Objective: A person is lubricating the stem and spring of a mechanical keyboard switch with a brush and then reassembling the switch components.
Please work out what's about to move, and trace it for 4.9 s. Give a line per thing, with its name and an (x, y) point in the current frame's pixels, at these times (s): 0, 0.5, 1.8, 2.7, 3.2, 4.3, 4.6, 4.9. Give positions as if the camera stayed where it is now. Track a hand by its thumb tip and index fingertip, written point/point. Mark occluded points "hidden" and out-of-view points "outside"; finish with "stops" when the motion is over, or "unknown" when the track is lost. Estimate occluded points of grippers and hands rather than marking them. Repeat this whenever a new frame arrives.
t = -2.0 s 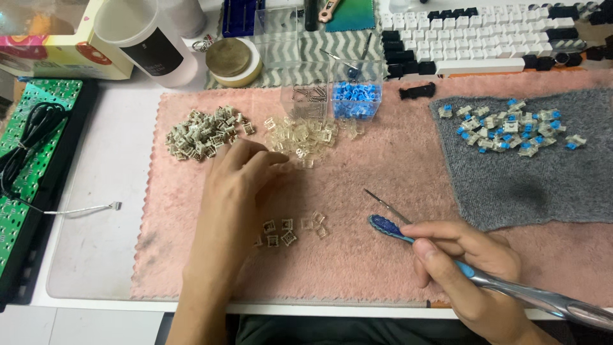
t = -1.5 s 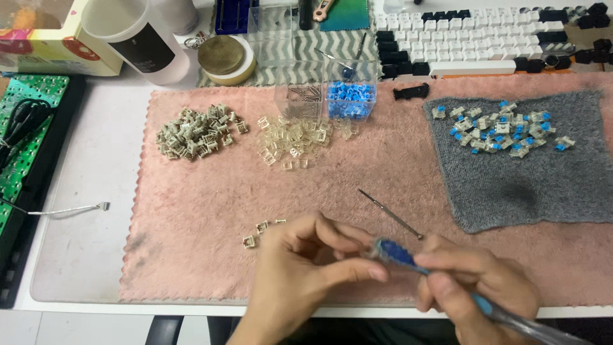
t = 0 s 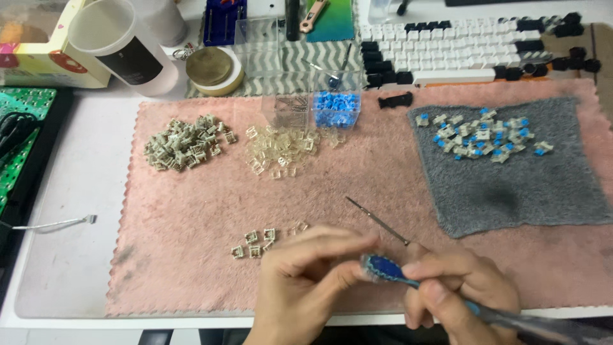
blue and silver toothbrush: (487, 314) (468, 324) (459, 288) (457, 289) outside (438, 334) (450, 309) (451, 307)
clear switch top housing: (368, 269) (360, 258) hidden (323, 235) stops
clear switch top housing: hidden hidden hidden (279, 176) (321, 290) hidden hidden hidden
left hand: (371, 272)/(374, 242) (374, 276)/(362, 269) (312, 241)/(317, 239) (266, 199)/(266, 178) (341, 311)/(318, 243) (341, 325)/(312, 269) (331, 313)/(299, 261) (332, 308)/(303, 249)
right hand: (430, 286)/(409, 269) (416, 285)/(398, 270) (407, 246)/(390, 232) (402, 248)/(384, 231) (373, 315)/(353, 298) (359, 317)/(337, 309) (370, 296)/(348, 291) (368, 291)/(352, 288)

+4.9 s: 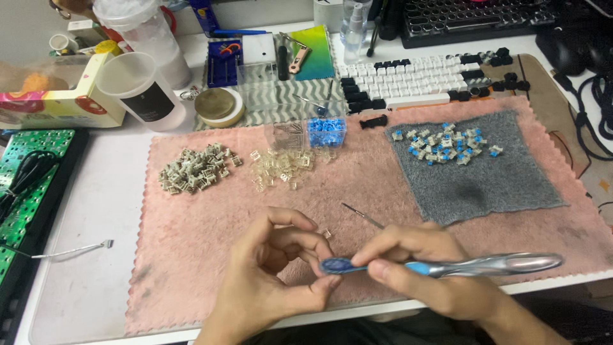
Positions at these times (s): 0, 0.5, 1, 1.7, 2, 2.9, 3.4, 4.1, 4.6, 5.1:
blue and silver toothbrush: (437, 269) (428, 273) (425, 276) (446, 259) (438, 267) (438, 224) (422, 205) stops
clear switch top housing: hidden hidden hidden hidden hidden (289, 202) (325, 246) (323, 250) stops
left hand: (342, 282)/(314, 235) (347, 287)/(324, 240) (352, 286)/(330, 235) (341, 266)/(328, 203) (341, 257)/(329, 191) (287, 215)/(285, 202) (332, 260)/(327, 221) (332, 253)/(328, 242) (244, 192)/(215, 226) (259, 200)/(228, 226)
right hand: (370, 268)/(357, 269) (365, 273)/(352, 276) (365, 277)/(350, 272) (382, 249)/(363, 243) (379, 247)/(357, 238) (396, 201)/(382, 188) (416, 195)/(390, 172) (410, 186)/(381, 179) (327, 152)/(316, 122) (336, 150)/(328, 139)

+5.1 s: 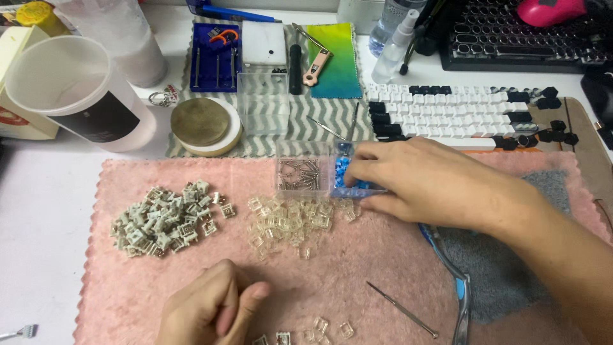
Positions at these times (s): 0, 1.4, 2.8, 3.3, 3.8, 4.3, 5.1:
bunch of blue switch stems: hidden hidden (374, 189) (375, 192) (379, 192) (378, 183) (369, 310)
left hand: (266, 285)/(220, 328) (287, 285)/(241, 314) (285, 287)/(243, 315) (286, 288)/(246, 313) (285, 290)/(245, 315) (284, 290)/(243, 321) (285, 288)/(246, 322)
right hand: (365, 208)/(354, 187) (363, 204)/(357, 189) (376, 210)/(361, 203) (376, 221)/(361, 205) (378, 216)/(361, 205) (384, 197)/(367, 193) (375, 333)/(351, 310)

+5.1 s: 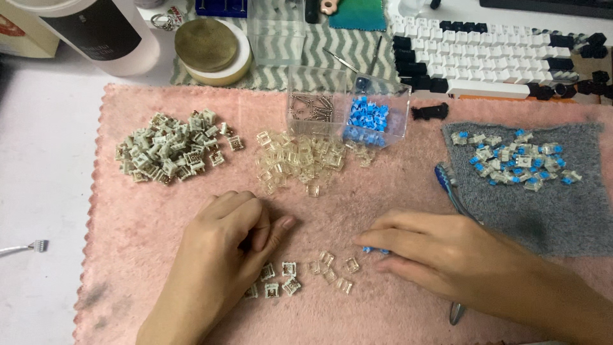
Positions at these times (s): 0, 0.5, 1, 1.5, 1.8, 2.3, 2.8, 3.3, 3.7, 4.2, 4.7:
right hand: (380, 269)/(356, 246) (429, 188)/(409, 157) (375, 160)/(353, 122) (386, 150)/(377, 143) (391, 150)/(377, 146) (387, 152)/(376, 137) (385, 148)/(373, 134) (383, 150)/(374, 138) (380, 154)/(378, 139) (389, 161)/(386, 151) (386, 159)/(387, 142)

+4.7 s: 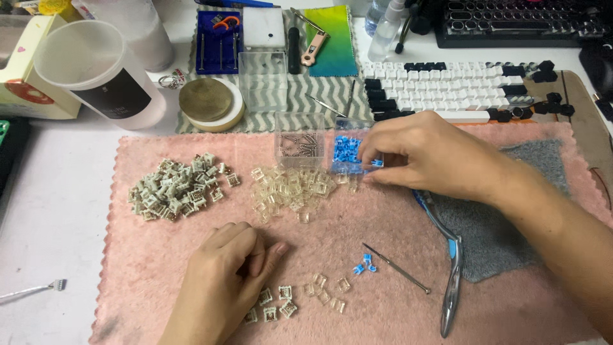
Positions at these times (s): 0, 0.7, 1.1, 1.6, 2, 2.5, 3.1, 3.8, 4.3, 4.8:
bunch of blue switch stems: (376, 163) (355, 162) (359, 160) (367, 217) (374, 265) (381, 267) stops
right hand: (364, 184)/(364, 169) (371, 179)/(337, 161) (376, 170)/(345, 155) (385, 270)/(358, 252) (382, 276)/(360, 253) (395, 235)/(373, 216) (305, 172)/(292, 151) (300, 172)/(303, 170) (308, 169)/(304, 165) (312, 166)/(311, 160)

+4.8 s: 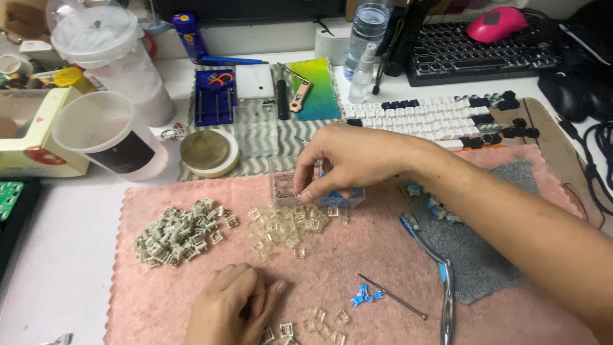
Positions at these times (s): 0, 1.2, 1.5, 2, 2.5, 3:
bunch of small metal springs: (299, 196) (322, 276) (320, 295) (324, 292) (324, 286) (328, 282)
left hand: (285, 285)/(252, 308) (273, 289)/(280, 274) (264, 276)/(267, 268) (278, 284)/(281, 274) stops
right hand: (304, 204)/(302, 199) (328, 282)/(325, 281) (332, 296)/(318, 293) (344, 280)/(320, 275) (333, 276)/(323, 271) (346, 265)/(329, 255)

